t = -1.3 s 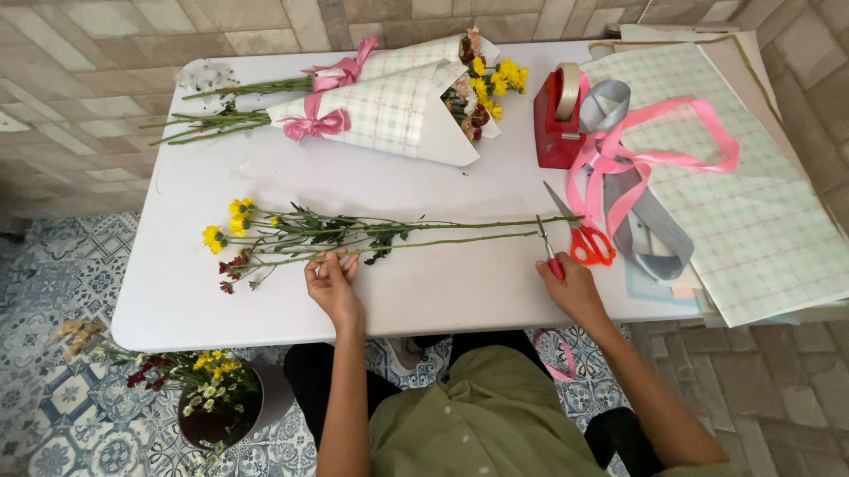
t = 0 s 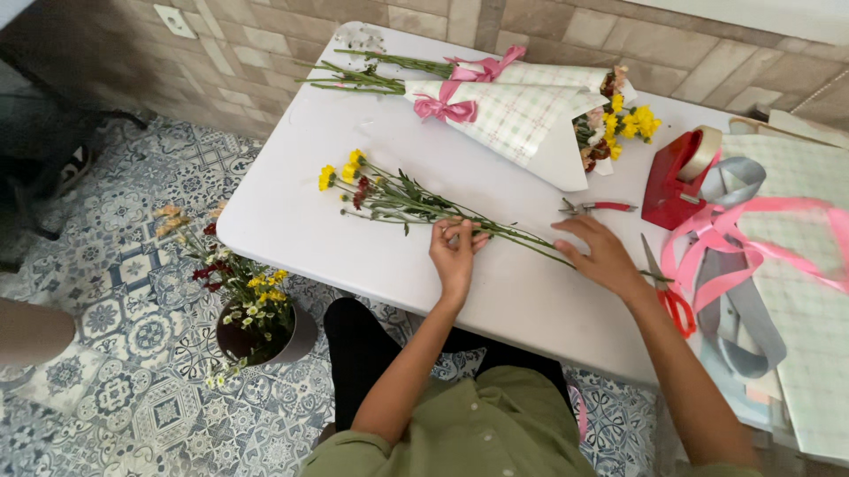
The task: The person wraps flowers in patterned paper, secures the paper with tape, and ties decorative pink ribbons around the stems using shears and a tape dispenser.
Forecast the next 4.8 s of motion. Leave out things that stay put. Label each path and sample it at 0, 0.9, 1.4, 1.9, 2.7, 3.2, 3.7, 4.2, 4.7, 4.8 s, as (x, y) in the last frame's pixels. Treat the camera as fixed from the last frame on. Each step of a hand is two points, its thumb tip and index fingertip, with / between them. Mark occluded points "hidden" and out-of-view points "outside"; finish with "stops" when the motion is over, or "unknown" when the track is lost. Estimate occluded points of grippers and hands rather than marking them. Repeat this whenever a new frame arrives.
dark red flower stem: (458, 224) (460, 193) stops
white daisy stem with green centers: hidden (226, 268) (226, 268) (226, 268) (242, 264) (247, 273) (229, 278) (190, 268) (149, 258) (150, 255)
left hand: (463, 223)/(458, 221) (432, 247)/(431, 253) (307, 294)/(308, 292) (242, 327)/(242, 325) (243, 278)/(235, 269) (247, 276)/(241, 274) (223, 284)/(226, 282) (185, 274)/(187, 272) (145, 264)/(146, 263) (141, 259)/(141, 258)
right hand: (561, 246)/(561, 229) (487, 251)/(485, 239) (323, 288)/(313, 281) (246, 307)/(239, 305) (264, 274)/(268, 268) (262, 281)/(264, 281) (245, 281)/(253, 286) (209, 272)/(214, 273) (177, 264)/(180, 259) (177, 265)/(180, 251)

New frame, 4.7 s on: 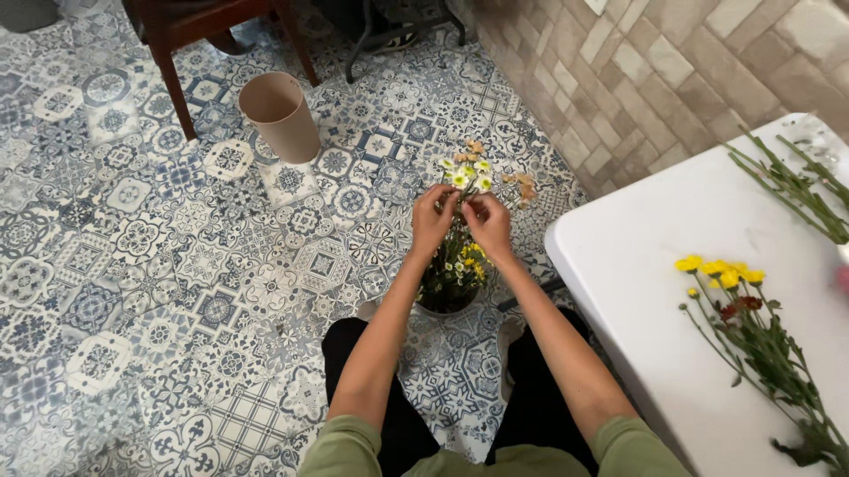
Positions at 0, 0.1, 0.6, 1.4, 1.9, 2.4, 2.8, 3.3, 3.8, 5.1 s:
white daisy stem with green centers: (463, 192) (472, 194) (536, 245) (632, 359) (696, 392) (735, 391) (795, 414) (774, 378) (721, 434) (728, 349)
left hand: (458, 195)/(460, 195) (468, 194)/(468, 194) (532, 254)/(531, 251) (655, 364)/(653, 351) (685, 367)/(689, 371) (719, 378)/(708, 383) (772, 405)/(772, 394) (777, 378)/(776, 371) (758, 408)/(794, 405) (736, 360)/(749, 341)
right hand: (466, 206)/(469, 204) (469, 210)/(478, 200) (507, 254)/(505, 257) (567, 338)/(594, 342) (618, 374)/(638, 372) (715, 429)/(737, 417) (763, 429)/(783, 432) (699, 417)/(733, 401) (654, 434)/(673, 432) (727, 458)/(732, 450)

